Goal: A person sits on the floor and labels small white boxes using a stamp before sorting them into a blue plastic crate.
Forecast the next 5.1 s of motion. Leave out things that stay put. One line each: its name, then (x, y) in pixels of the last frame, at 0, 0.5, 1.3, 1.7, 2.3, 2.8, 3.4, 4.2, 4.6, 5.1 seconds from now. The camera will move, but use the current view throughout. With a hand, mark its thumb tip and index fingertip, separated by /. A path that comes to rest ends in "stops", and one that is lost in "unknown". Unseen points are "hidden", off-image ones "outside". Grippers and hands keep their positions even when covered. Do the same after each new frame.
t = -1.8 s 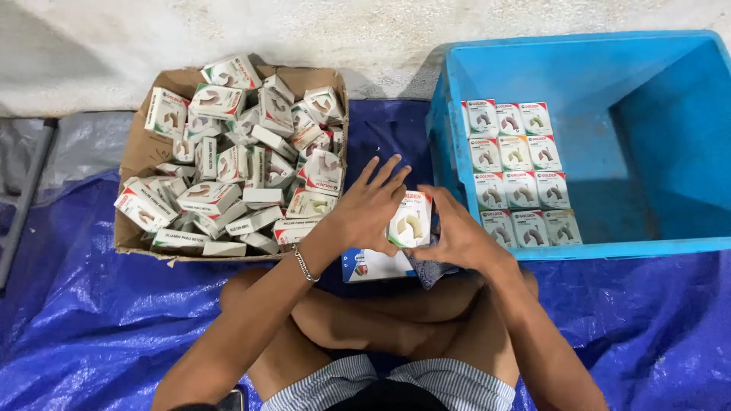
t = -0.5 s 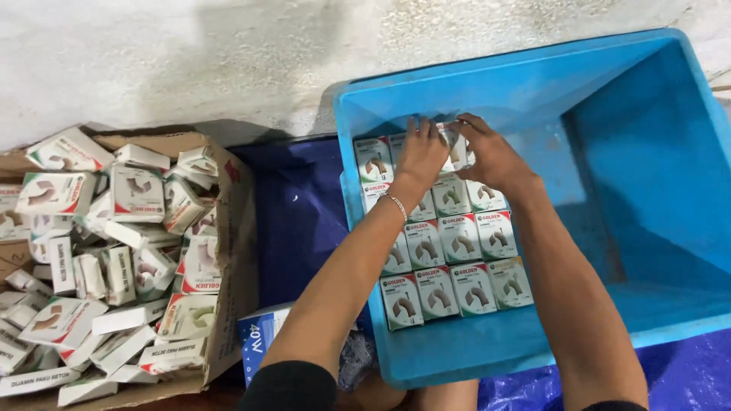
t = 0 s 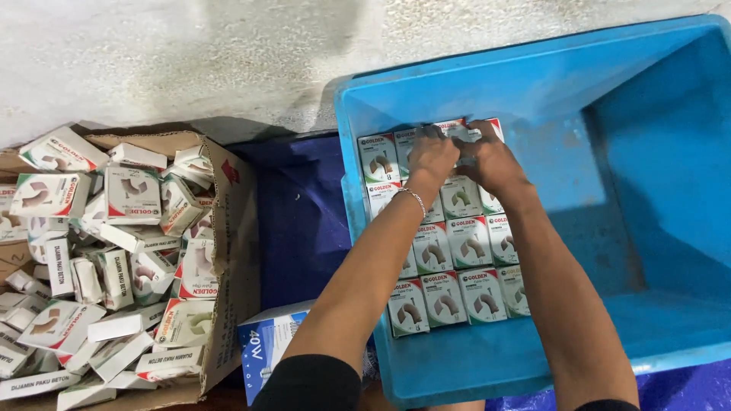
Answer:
small white Golden box with green picture: (453, 137) (453, 142) (448, 153) stops
small white Golden box with brown picture: (124, 323) (124, 323) (124, 323) (124, 323) (145, 318) (99, 316) (242, 365) (283, 362) (298, 366) (292, 361)
blue-grey patterned cloth: (368, 363) (368, 363) (368, 363) (368, 363) (368, 363) (368, 363) (368, 363) (337, 355) (294, 356) (309, 353)
left hand: (435, 164)/(436, 167) (437, 166)/(435, 171) (412, 352)/(399, 345) (263, 395)/(258, 373) (120, 342)/(127, 316) (55, 355)/(71, 324) (231, 401)/(225, 342) outside/(260, 344) stops
right hand: (456, 172)/(450, 147) (455, 176)/(459, 136) (414, 345)/(412, 336) (235, 410)/(262, 401) (109, 363)/(103, 333) (85, 349)/(49, 334) (212, 383)/(209, 360) (323, 366)/(304, 338) (286, 392)/(252, 375) (296, 389)/(272, 378)

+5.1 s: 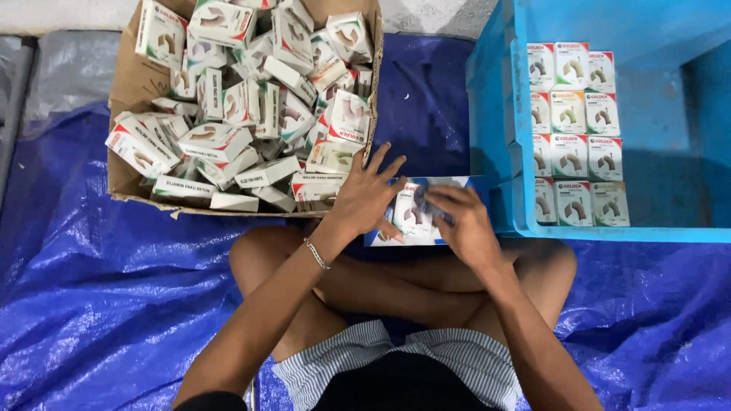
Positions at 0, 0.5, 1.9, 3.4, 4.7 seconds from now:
blue-grey patterned cloth: (432, 203) (431, 204) (433, 226) (416, 224) (434, 220)
right hand: (436, 213)/(423, 195) (436, 213)/(426, 198) (430, 241)/(419, 227) (400, 234)/(400, 224) (430, 227)/(431, 214)

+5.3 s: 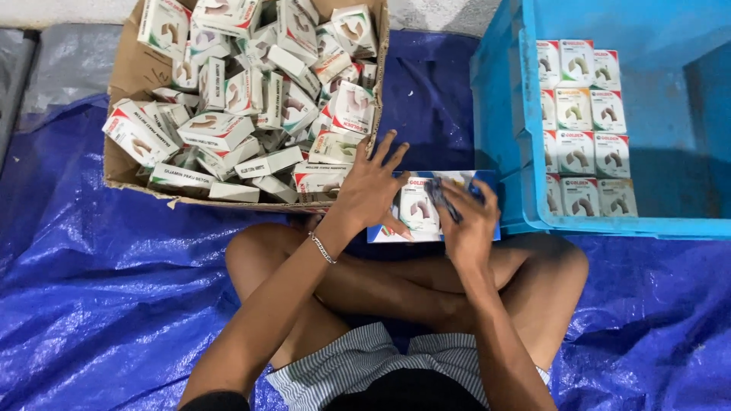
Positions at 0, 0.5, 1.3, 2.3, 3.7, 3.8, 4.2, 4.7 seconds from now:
blue-grey patterned cloth: (443, 198) (448, 211) (447, 224) (442, 246) (441, 236) (441, 224) (443, 255) (442, 252)
right hand: (440, 203)/(441, 192) (447, 215)/(452, 197) (444, 193)/(444, 192) (443, 210)/(443, 222) (439, 198)/(447, 210) (438, 179)/(451, 194) (440, 214)/(446, 232) (438, 213)/(441, 227)

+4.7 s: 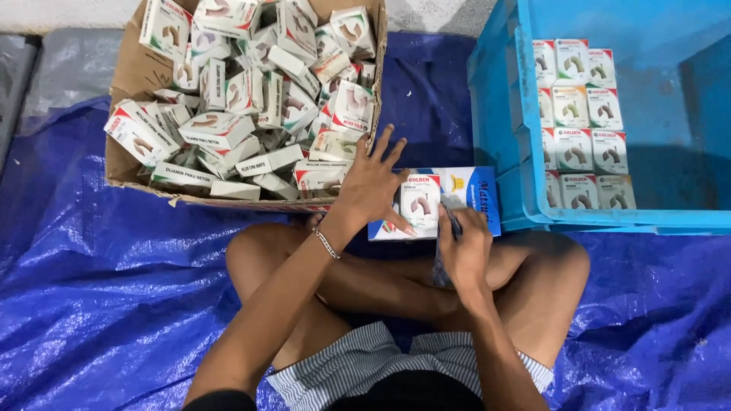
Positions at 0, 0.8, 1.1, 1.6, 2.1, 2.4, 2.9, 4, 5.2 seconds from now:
blue-grey patterned cloth: (444, 248) (444, 246) (441, 226) (445, 240) (452, 217) (440, 190) (428, 236) (432, 235) (445, 224)
left hand: (413, 234)/(407, 175) (412, 234)/(407, 175) (411, 233)/(405, 174) (417, 229)/(395, 174) (421, 230)/(403, 175) (420, 219)/(403, 176) (421, 218)/(402, 177) (422, 215)/(400, 176) (431, 200)/(396, 189)
right hand: (440, 209)/(443, 223) (441, 209)/(441, 223) (439, 171)/(438, 184) (438, 241)/(449, 205) (454, 204)/(462, 181) (434, 188)/(438, 169) (444, 231)/(437, 207) (445, 233)/(437, 209) (459, 218)/(456, 193)

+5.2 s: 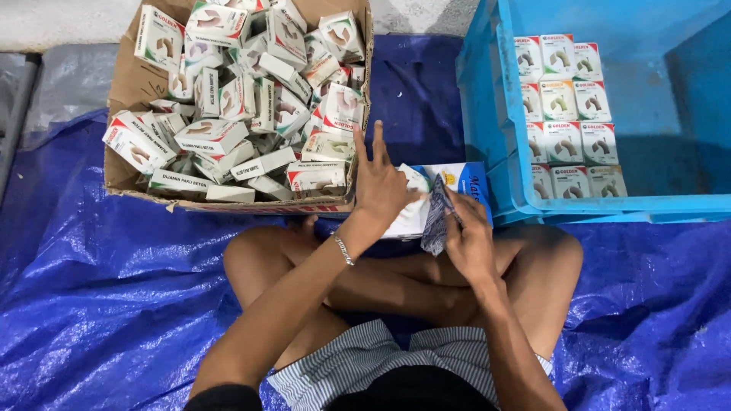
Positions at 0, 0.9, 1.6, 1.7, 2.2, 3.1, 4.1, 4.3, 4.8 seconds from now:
blue-grey patterned cloth: (436, 219) (434, 236) (432, 236) (434, 215) (436, 238) (437, 195) (440, 223) (441, 231) (443, 203)
left hand: (422, 196)/(387, 187) (413, 227)/(399, 166) (415, 227)/(401, 165) (417, 227)/(402, 166) (416, 227)/(402, 166) (415, 225)/(402, 165) (415, 227)/(400, 167) (412, 227)/(394, 181) (417, 215)/(399, 181)
right hand: (450, 212)/(446, 188) (447, 235)/(435, 211) (448, 236)/(434, 208) (446, 212)/(432, 187) (448, 239)/(435, 215) (450, 187)/(434, 164) (450, 227)/(434, 205) (453, 230)/(439, 206) (455, 196)/(446, 172)

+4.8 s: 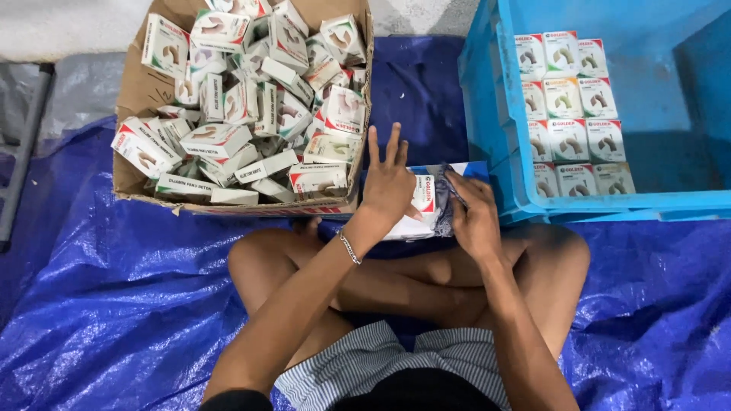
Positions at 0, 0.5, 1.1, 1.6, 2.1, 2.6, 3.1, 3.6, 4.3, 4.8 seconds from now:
blue-grey patterned cloth: (444, 203) (440, 230) (442, 240) (446, 202) (436, 238) (439, 202) (452, 219) (424, 214) (441, 215) (424, 216)
left hand: (419, 216)/(400, 182) (418, 217)/(401, 187) (418, 218)/(403, 189) (421, 221)/(404, 169) (418, 231)/(409, 172) (420, 231)/(410, 171) (407, 225)/(404, 168) (395, 195)/(398, 171) (395, 196)/(399, 171) (400, 199)/(398, 181)
right hand: (457, 196)/(448, 172) (449, 229)/(436, 207) (457, 238)/(437, 213) (458, 196)/(445, 172) (448, 233)/(438, 210) (448, 204)/(438, 181) (469, 220)/(450, 192) (435, 233)/(411, 222) (451, 235)/(426, 224) (431, 231)/(406, 220)

